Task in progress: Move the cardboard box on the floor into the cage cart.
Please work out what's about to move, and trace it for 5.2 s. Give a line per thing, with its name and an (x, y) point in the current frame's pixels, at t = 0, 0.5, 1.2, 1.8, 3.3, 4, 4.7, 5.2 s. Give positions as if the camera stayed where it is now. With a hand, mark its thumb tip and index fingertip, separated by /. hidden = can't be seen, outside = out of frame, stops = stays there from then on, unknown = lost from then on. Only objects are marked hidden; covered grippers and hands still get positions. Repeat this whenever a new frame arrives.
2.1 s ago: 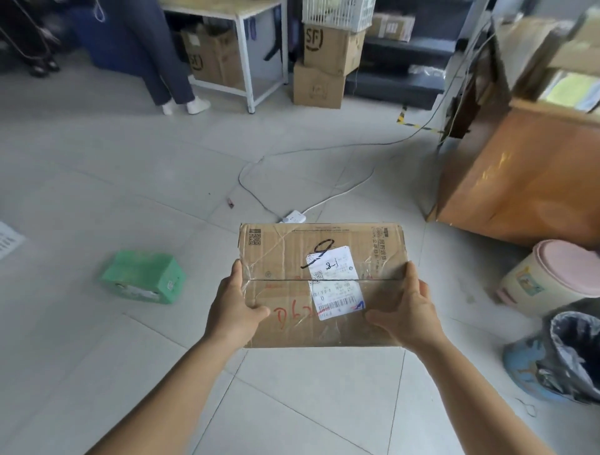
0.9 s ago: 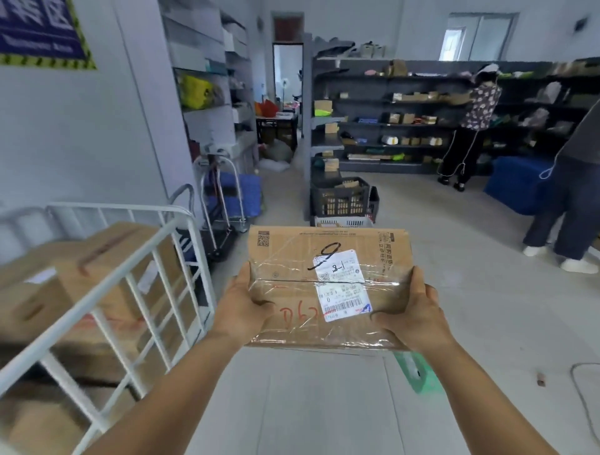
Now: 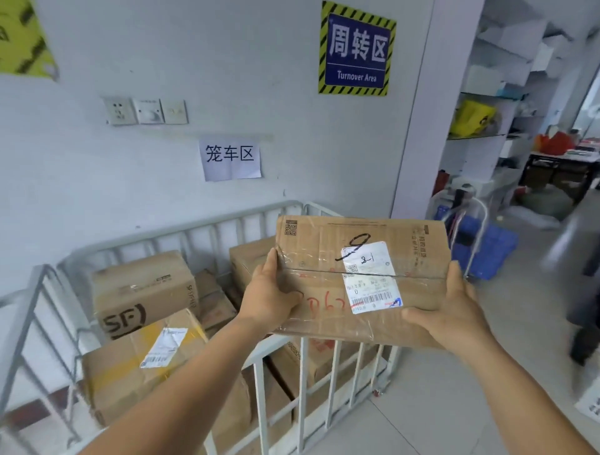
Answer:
taped cardboard box marked 9 with white label: (362, 280) (217, 238) (101, 276) (102, 279) hidden hidden hidden hidden
left hand: (296, 296)/(287, 249) (179, 287)/(158, 267) (103, 330)/(73, 323) (110, 324)/(75, 312) outside outside outside outside
right hand: (403, 310)/(454, 258) (265, 272)/(290, 227) (173, 305)/(198, 270) (181, 300)/(201, 273) outside outside unknown

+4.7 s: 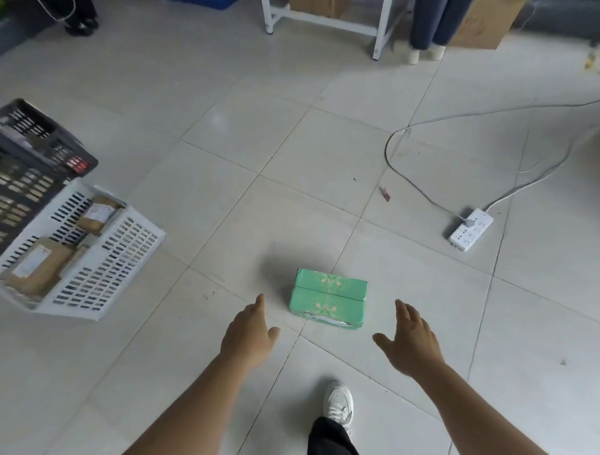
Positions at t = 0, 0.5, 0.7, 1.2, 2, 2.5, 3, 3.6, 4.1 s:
green patterned box: (328, 298) (328, 298) (333, 299) (335, 303) (265, 227) (123, 232) outside hidden hidden
left hand: (276, 321)/(259, 289) (294, 295)/(283, 275) (301, 297)/(289, 278) (301, 302)/(293, 283) (212, 247)/(191, 224) (10, 315)/outside unknown
right hand: (374, 329)/(400, 294) (350, 304)/(372, 288) (345, 307)/(367, 292) (338, 310)/(367, 292) (286, 232)/(307, 197) (139, 236)/(161, 163) outside unknown

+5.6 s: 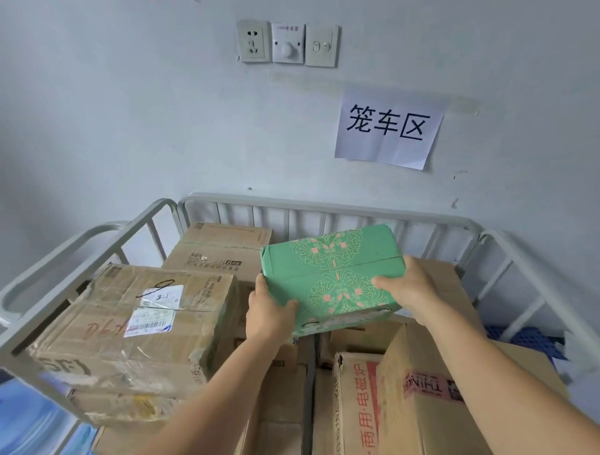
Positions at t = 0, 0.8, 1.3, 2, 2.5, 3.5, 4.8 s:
taped cardboard box marked 9 with white label: (139, 326) (139, 326) (139, 326) (139, 326) (139, 326) (161, 327) (338, 335)
green patterned box: (335, 279) (287, 288) (280, 275) (280, 265) stops
left hand: (297, 299)/(269, 274) (284, 316)/(251, 314) (286, 299)/(251, 299) (285, 285)/(251, 282) (302, 267)/(271, 245) (178, 343)/(109, 360) (308, 338)/(288, 313)
right hand: (373, 281)/(386, 266) (306, 269)/(320, 250) (289, 286)/(306, 262) (289, 272)/(302, 253) (297, 251)/(301, 244) (193, 312)/(217, 268) (364, 355)/(399, 328)

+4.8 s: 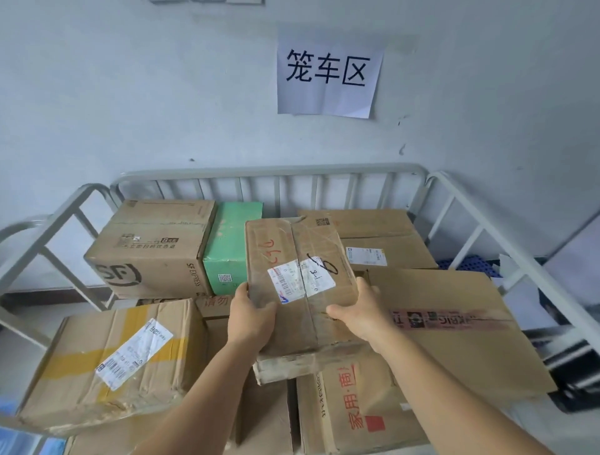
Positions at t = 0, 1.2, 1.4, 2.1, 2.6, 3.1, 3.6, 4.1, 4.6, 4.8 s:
taped cardboard box marked 9 with white label: (302, 293) (327, 220) (326, 216) (328, 214) (327, 220) stops
cardboard box with pink printed tape: (455, 333) (455, 333) (455, 333) (455, 333) (447, 328) (437, 334) (404, 334) (416, 329) (392, 334) (392, 334)
left hand: (272, 301)/(249, 282) (315, 226)/(301, 211) (312, 222)/(299, 207) (330, 238)/(319, 228) (391, 308)/(375, 288) (399, 337)/(382, 313) (380, 352)/(354, 319) (354, 345)/(326, 308) (167, 400)/(130, 367) (120, 411)/(81, 384)
right hand: (328, 306)/(359, 274) (342, 238)/(362, 212) (339, 233)/(359, 207) (350, 232)/(361, 217) (434, 297)/(455, 280) (477, 346)/(515, 318) (457, 345)/(481, 306) (389, 332)/(403, 296) (224, 386)/(248, 341) (191, 391)/(220, 347)

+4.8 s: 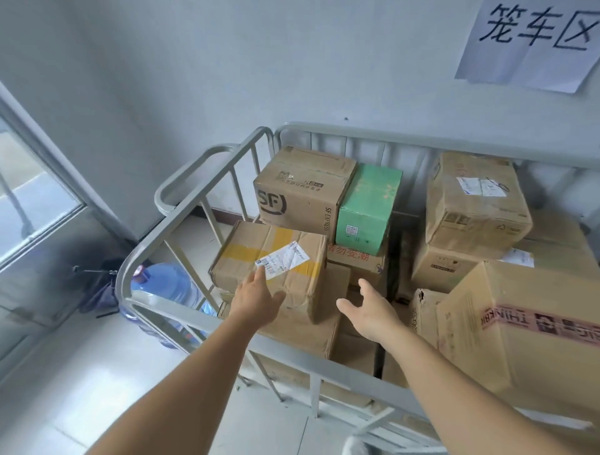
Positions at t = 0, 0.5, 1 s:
cardboard box with yellow tape: (270, 265) (277, 273) (287, 278)
left hand: (282, 290)/(260, 261) (254, 278)/(237, 250) (235, 274)/(237, 256)
right hand: (338, 295)/(360, 275) (306, 276)/(326, 255) (289, 292)/(316, 272)

